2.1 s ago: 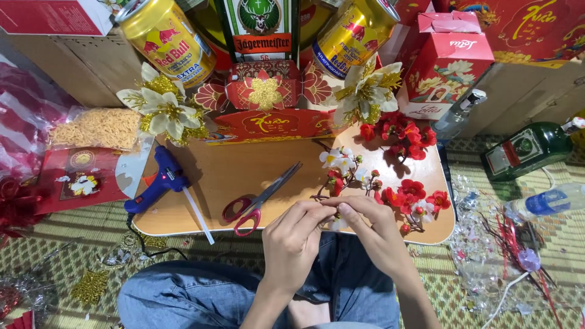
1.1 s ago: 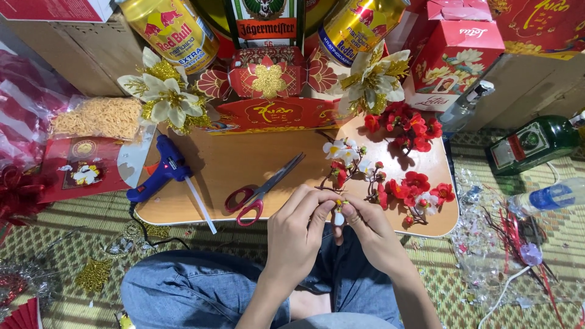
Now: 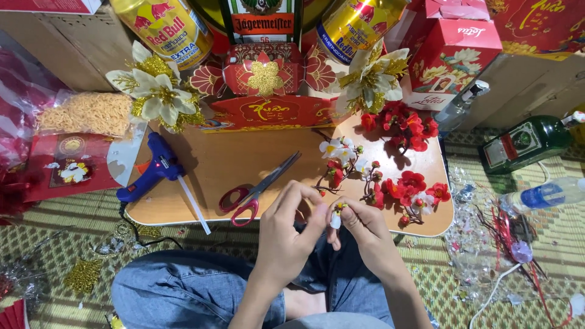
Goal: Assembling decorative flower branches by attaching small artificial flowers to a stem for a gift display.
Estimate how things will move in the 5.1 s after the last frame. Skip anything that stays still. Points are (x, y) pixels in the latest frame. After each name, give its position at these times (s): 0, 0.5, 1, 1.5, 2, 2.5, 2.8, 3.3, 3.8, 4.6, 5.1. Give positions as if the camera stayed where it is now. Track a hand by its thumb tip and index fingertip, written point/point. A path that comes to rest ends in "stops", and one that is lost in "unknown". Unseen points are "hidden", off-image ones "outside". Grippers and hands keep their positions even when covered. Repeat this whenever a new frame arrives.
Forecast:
small white flower head: (336, 216) (337, 218) (344, 221) (351, 235) (348, 233) (355, 234) (344, 222) (344, 225) (351, 219) (369, 214) (427, 165)
left hand: (323, 209)/(320, 210) (332, 214)/(333, 214) (339, 226)/(338, 224) (339, 233)/(342, 226) (340, 230)/(342, 225) (334, 219)/(336, 229) (310, 232)/(303, 239) (329, 226)/(331, 218) (340, 233)/(333, 224) (337, 220)/(329, 218) (322, 202)/(319, 188)
right hand: (341, 207)/(329, 223) (350, 218)/(339, 225) (346, 225)/(342, 233) (350, 222)/(342, 239) (350, 222)/(355, 246) (352, 213)/(359, 250) (350, 218)/(333, 214) (344, 229)/(330, 200) (349, 229)/(344, 202) (362, 219)/(363, 201) (414, 166)/(433, 148)

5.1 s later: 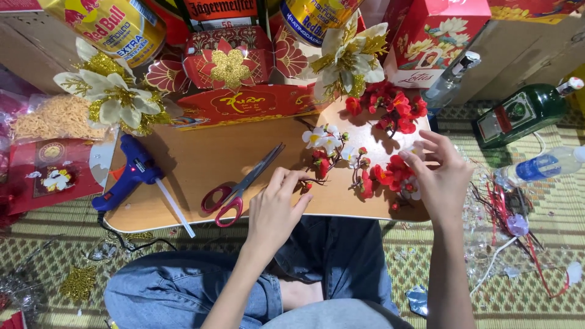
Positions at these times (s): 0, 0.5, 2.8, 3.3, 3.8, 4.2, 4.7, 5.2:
brown branch with white buds: (346, 151) (346, 151) (331, 162) (332, 161) (333, 163) (337, 159) (332, 159) (339, 165)
small red blossom sprig: (318, 167) (302, 173) (298, 177) stops
left hand: (309, 196)/(305, 182) (307, 202)/(299, 194) unknown
right hand: (402, 152)/(422, 131) (372, 162)/(374, 147) (338, 173)/(345, 168) (342, 170)/(347, 166) (346, 170)/(351, 165) (349, 175)/(356, 171) (332, 183)/(339, 159) (339, 183)/(338, 174)

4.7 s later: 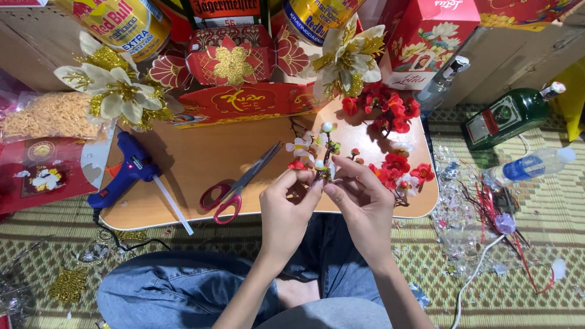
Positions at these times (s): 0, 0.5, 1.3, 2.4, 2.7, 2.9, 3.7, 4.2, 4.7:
brown branch with white buds: (325, 159) (332, 165) (345, 165) (353, 179) (354, 182) (354, 182) (354, 185) (354, 189) (356, 189)
left hand: (321, 183)/(320, 185) (325, 188)/(325, 187) (327, 191)/(328, 183) (327, 182)/(330, 181) (326, 185)/(332, 183) (326, 184)/(332, 185) (331, 186)/(335, 187) (326, 192)/(333, 196) (321, 190)/(332, 194)
right hand: (325, 183)/(332, 159) (332, 183)/(331, 174) (331, 184)/(333, 172) (339, 180)/(342, 173) (335, 184)/(341, 176) (336, 183)/(341, 176) (342, 181)/(344, 176) (344, 189)/(345, 182) (342, 192)/(346, 181)

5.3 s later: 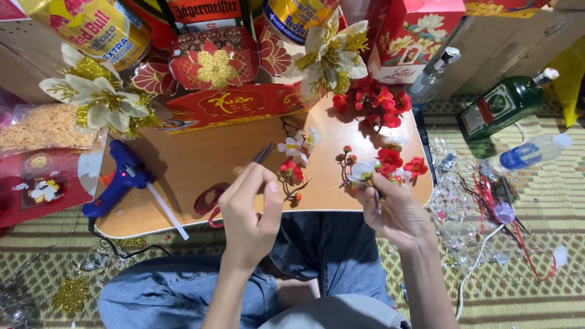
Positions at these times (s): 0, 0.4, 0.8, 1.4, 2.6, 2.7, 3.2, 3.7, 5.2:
brown branch with white buds: (367, 178) (363, 173) (340, 190) (339, 211) (333, 203) (331, 221) (341, 207) (339, 225) (334, 227)
left hand: (273, 178)/(280, 194) (263, 230)/(269, 222) (326, 193)/(323, 180) (328, 185)/(326, 192) (325, 208)/(321, 203) (314, 207)/(312, 201) (308, 202)/(307, 189) (332, 208)/(331, 206) (328, 210)/(328, 208)
right hand: (373, 172)/(368, 175) (378, 167)/(367, 174) (354, 182)/(342, 183) (337, 199)/(333, 183) (337, 211)/(335, 204) (340, 214)/(336, 206) (358, 192)/(354, 191) (349, 198)/(340, 202) (339, 204)/(335, 204)

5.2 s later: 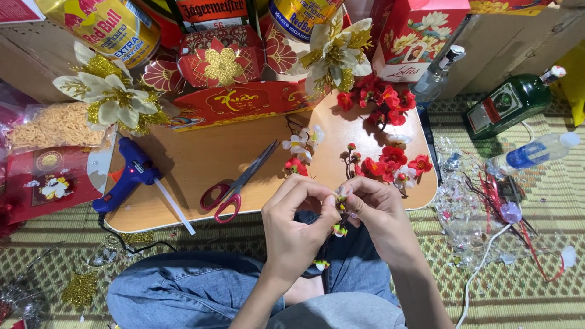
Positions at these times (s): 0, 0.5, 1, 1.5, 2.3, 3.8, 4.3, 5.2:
brown branch with white buds: (338, 220) (336, 210) (330, 203) (340, 205) (201, 159) stops
white blossom sprig: (300, 143) (300, 143) (300, 143) (300, 143) (300, 143) (320, 168) (306, 163) (417, 122)
small red blossom sprig: (295, 168) (295, 168) (295, 168) (295, 168) (295, 168) (292, 183) (298, 190) (305, 188)
left hand: (332, 203)/(333, 201) (261, 180)/(266, 202) (297, 197)/(298, 171) (316, 197)/(323, 194) (185, 172)/(190, 160) (311, 192)/(308, 190) (312, 187)/(304, 180) (303, 194)/(291, 182)
right hand: (343, 198)/(339, 198) (352, 182)/(353, 193) (352, 187)/(357, 194) (372, 172)/(364, 181) (344, 156)/(352, 150) (333, 157)/(330, 139) (311, 180)/(307, 169) (412, 143)/(399, 147)

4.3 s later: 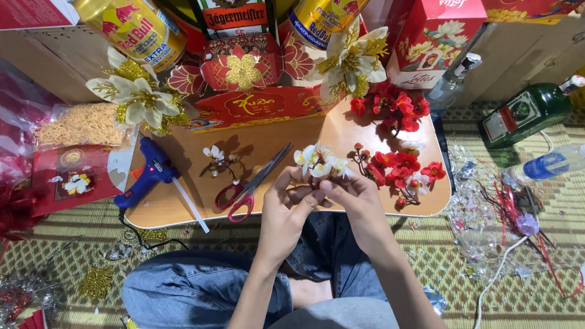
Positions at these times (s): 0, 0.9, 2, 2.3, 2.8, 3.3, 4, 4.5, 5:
white blossom sprig: (320, 165) (430, 128) (355, 157) (350, 163) (358, 161) (346, 165) (327, 173) (322, 189) (337, 205)
small red blossom sprig: (311, 192) (316, 191) hidden hidden (302, 180) stops
left hand: (325, 190)/(317, 182) (314, 197)/(303, 185) (353, 181)/(340, 153) (315, 161)/(324, 167) (297, 170)/(295, 169) (255, 162)/(273, 188) (256, 174)/(270, 199) (320, 207)/(306, 203) (248, 199)/(268, 217)
right hand: (323, 183)/(319, 172) (424, 149)/(411, 153) (367, 179)/(368, 188) (359, 182)/(363, 192) (365, 183)/(370, 191) (358, 184)/(360, 196) (343, 190)/(332, 200) (325, 212)/(326, 205) (334, 217)/(336, 206)

